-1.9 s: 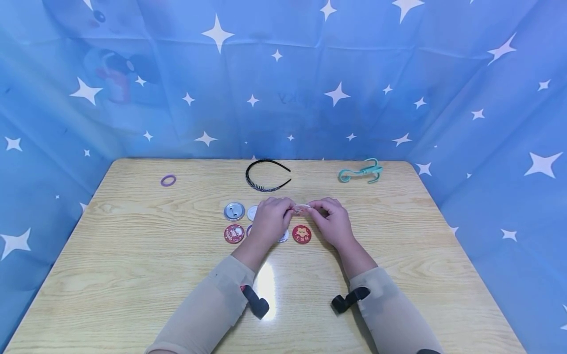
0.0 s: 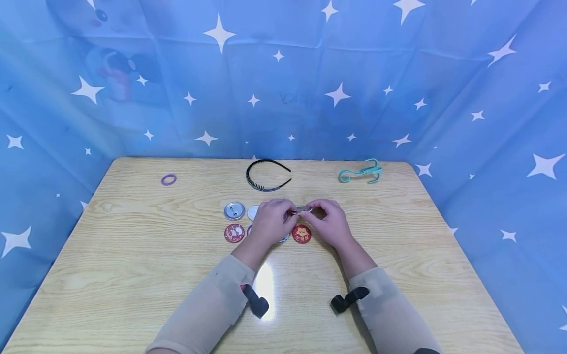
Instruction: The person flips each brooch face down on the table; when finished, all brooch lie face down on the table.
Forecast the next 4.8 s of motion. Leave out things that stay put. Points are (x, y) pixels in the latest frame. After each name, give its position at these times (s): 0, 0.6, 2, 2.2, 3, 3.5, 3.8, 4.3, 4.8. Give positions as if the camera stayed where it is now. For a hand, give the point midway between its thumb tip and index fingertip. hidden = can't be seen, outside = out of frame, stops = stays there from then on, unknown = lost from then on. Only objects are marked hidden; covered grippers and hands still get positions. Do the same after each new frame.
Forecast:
left hand: (304, 214) (306, 216) (306, 214) (305, 215) (288, 222) (263, 226) (250, 226) (242, 228) (240, 233)
right hand: (311, 210) (310, 212) (311, 209) (311, 208) (296, 214) (270, 226) (253, 233) (248, 234) (248, 235)

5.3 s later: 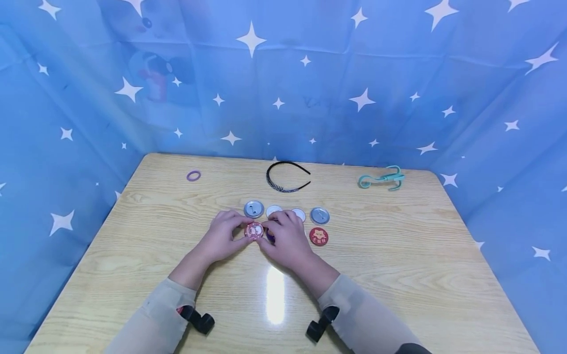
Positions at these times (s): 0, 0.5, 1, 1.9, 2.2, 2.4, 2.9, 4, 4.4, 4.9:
left hand: (260, 232) (260, 229) (257, 226) (258, 228) (259, 231) (260, 233) (263, 237) (256, 241) (253, 241) (261, 235)
right hand: (265, 233) (265, 230) (263, 229) (265, 229) (266, 230) (265, 231) (268, 234) (270, 238) (283, 238) (296, 237)

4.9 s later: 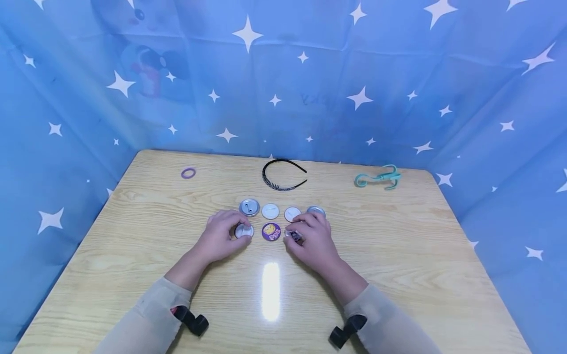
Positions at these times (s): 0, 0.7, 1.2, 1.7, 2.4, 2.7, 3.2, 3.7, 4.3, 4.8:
left hand: (256, 233) (268, 234) (269, 237) (270, 241) (272, 239) stops
right hand: (292, 235) (285, 239) (284, 243) (281, 244) (280, 239) (280, 239) (279, 238) (280, 237) stops

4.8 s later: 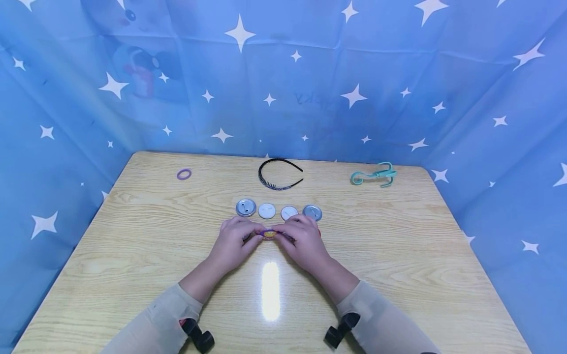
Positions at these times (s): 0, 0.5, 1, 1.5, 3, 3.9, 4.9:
left hand: (271, 236) (271, 236) (270, 237) (272, 238) (272, 238) (289, 238) (296, 234)
right hand: (280, 233) (281, 234) (280, 237) (279, 240) (282, 238) (297, 232) (302, 235)

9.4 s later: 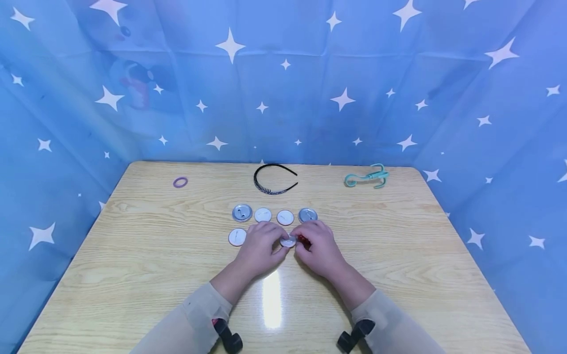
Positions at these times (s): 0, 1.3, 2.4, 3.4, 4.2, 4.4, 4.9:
left hand: (296, 244) (303, 244) (313, 238) (313, 236) (313, 238) (313, 238) (316, 244)
right hand: (301, 241) (317, 238) (318, 239) stops

